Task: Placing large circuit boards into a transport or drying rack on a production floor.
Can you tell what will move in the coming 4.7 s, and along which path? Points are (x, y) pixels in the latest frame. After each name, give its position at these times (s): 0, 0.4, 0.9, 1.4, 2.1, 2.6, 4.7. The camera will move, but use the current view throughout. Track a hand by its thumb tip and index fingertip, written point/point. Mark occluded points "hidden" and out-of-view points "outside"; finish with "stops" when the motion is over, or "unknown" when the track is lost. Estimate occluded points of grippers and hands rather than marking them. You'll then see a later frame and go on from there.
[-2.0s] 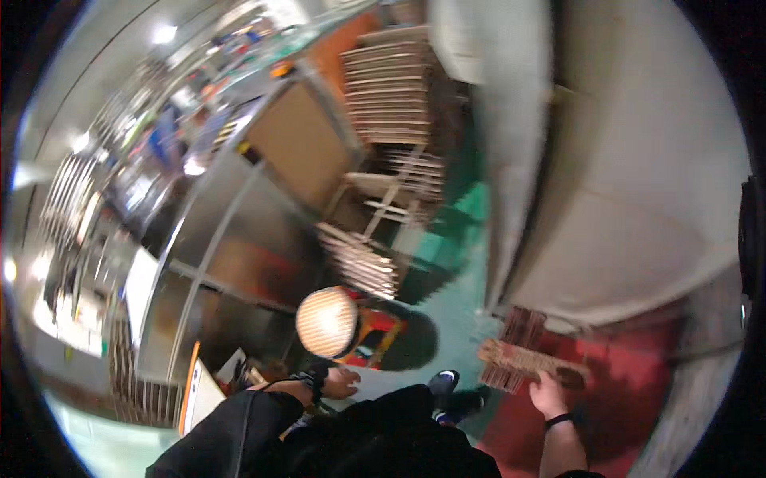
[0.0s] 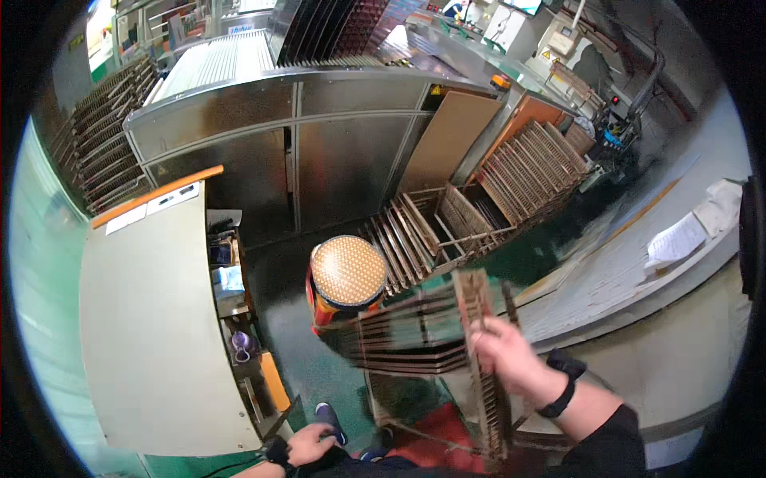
slotted metal rack with boards: (425, 358) (474, 217) (312, 196) (166, 287) (108, 322) stops
left hand: (335, 439)/(332, 430) (309, 323)/(325, 325) (154, 399)/(164, 364) outside (132, 470)/(134, 468) (129, 450)/(100, 457) (143, 140)/(118, 125)
right hand: (474, 336)/(471, 334) (640, 42)/(610, 53) (390, 42)/(392, 69) (151, 190)/(157, 200) (77, 206)/(85, 221) (152, 113)/(150, 104) (208, 100)/(200, 89)

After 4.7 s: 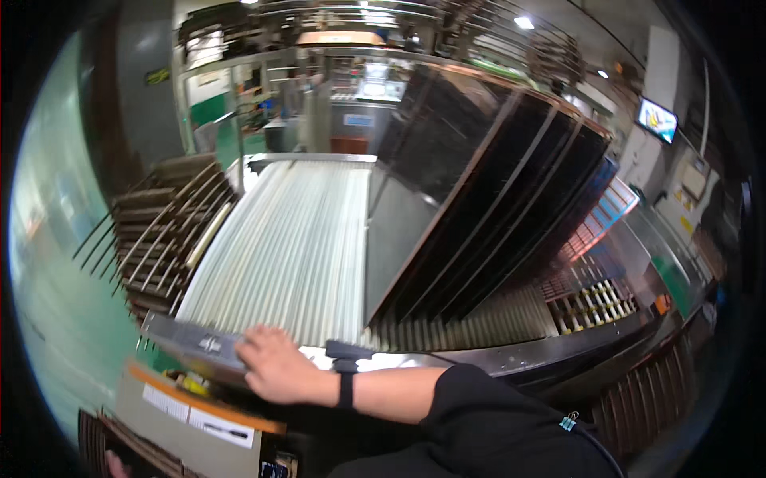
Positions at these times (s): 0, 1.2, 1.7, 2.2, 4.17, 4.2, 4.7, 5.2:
copper circuit board with blue stripes: hidden (618, 266) (608, 259) (583, 261) (579, 264) (577, 264) (567, 265) hidden
left hand: (164, 465)/(126, 444) (619, 336)/(628, 320) (637, 275)/(627, 269) (616, 257)/(610, 269) (619, 258)/(625, 265) (619, 257)/(625, 265) (621, 262)/(619, 272) (627, 264)/(617, 272)
right hand: (254, 372)/(243, 345) (636, 306)/(637, 306) (632, 306)/(633, 310) (635, 303)/(635, 309) stops

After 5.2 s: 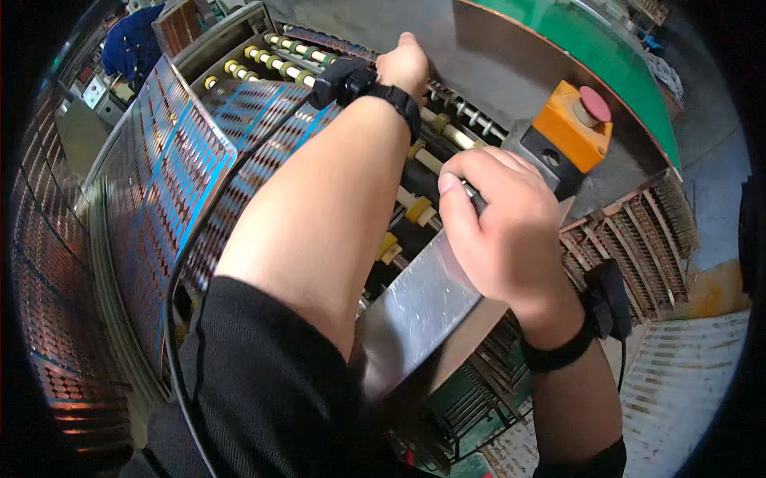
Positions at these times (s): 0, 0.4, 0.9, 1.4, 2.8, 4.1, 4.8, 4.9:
left hand: (405, 37)/(402, 61) (600, 64)/(571, 39) outside outside outside outside unknown
right hand: (452, 180)/(464, 185) (467, 190)/(475, 181) (472, 161)/(487, 169) (242, 343)/(244, 321) unknown

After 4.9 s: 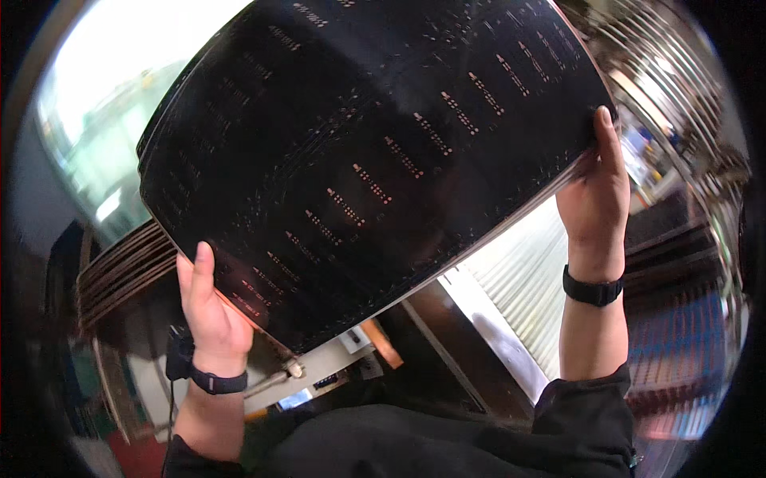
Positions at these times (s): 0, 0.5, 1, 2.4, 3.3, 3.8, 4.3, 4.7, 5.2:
stack of black circuit boards: (365, 155) (217, 242) (164, 250) (168, 287) (188, 277) (115, 268) (89, 279) (78, 252) (97, 246)
left hand: (205, 243)/(210, 225) (108, 301)/(113, 277) (74, 305)/(77, 285) (103, 353)/(106, 351) (97, 348)/(99, 339) (61, 338)/(71, 327) (57, 347)/(59, 337) (35, 324)/(38, 310) (54, 338)/(49, 319)
right hand: (605, 117)/(586, 95) (384, 158)/(370, 147) (308, 188)/(298, 174) (304, 198)/(297, 163) (325, 272)/(319, 264) (169, 289)/(184, 197) (129, 262)/(136, 219) (226, 204)/(212, 162) (231, 233)/(223, 213)

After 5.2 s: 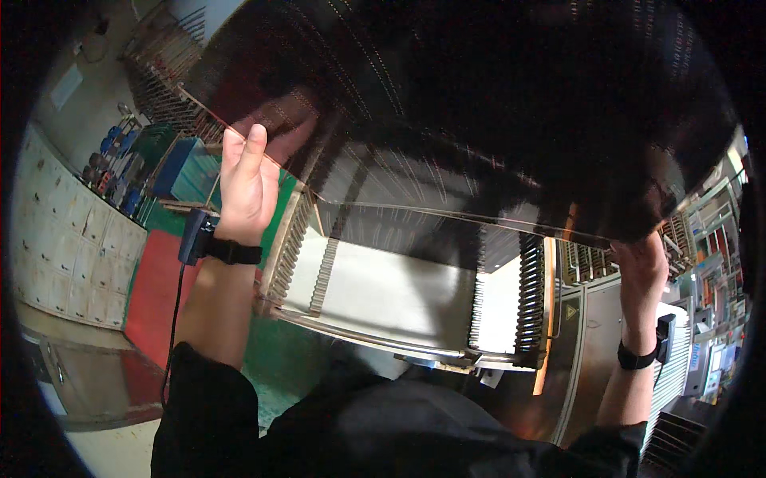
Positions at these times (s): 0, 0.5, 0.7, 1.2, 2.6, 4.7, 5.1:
stack of black circuit boards: (461, 102) (461, 94) (471, 112) (483, 126) (480, 148) (473, 136) (488, 151)
left hand: (259, 124)/(264, 97) (254, 107)/(259, 92) (249, 99)/(262, 89) (245, 92)/(253, 87) (270, 118)/(274, 108) (255, 123)/(261, 114) (264, 125)/(269, 116)
right hand: (620, 240)/(627, 222) (591, 223)/(598, 208) (571, 222)/(584, 222) (561, 228)/(573, 219) (548, 246)/(561, 238) (569, 245)/(579, 240) (549, 255)/(557, 243)

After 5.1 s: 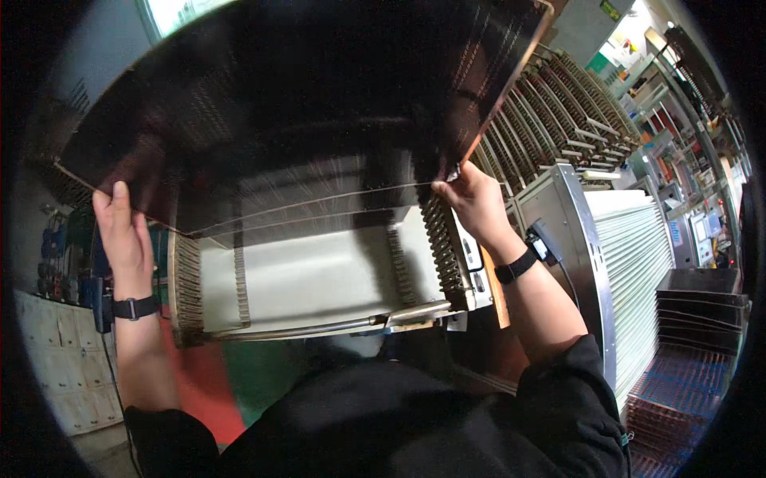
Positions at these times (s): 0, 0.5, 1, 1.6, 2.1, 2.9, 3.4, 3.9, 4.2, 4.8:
stack of black circuit boards: (311, 108) (246, 98) (246, 113) (242, 137) (122, 77) (129, 94) (186, 111) (195, 110) (186, 101) (206, 116)
left hand: (117, 184)/(121, 173) (79, 175)/(90, 157) (83, 175)/(96, 163) (84, 172)/(86, 148) unknown
right hand: (444, 184)/(450, 169) (499, 144)/(499, 127) (534, 104)/(508, 82) (540, 108)/(511, 67) (676, 46)/outside (653, 2)/outside unknown

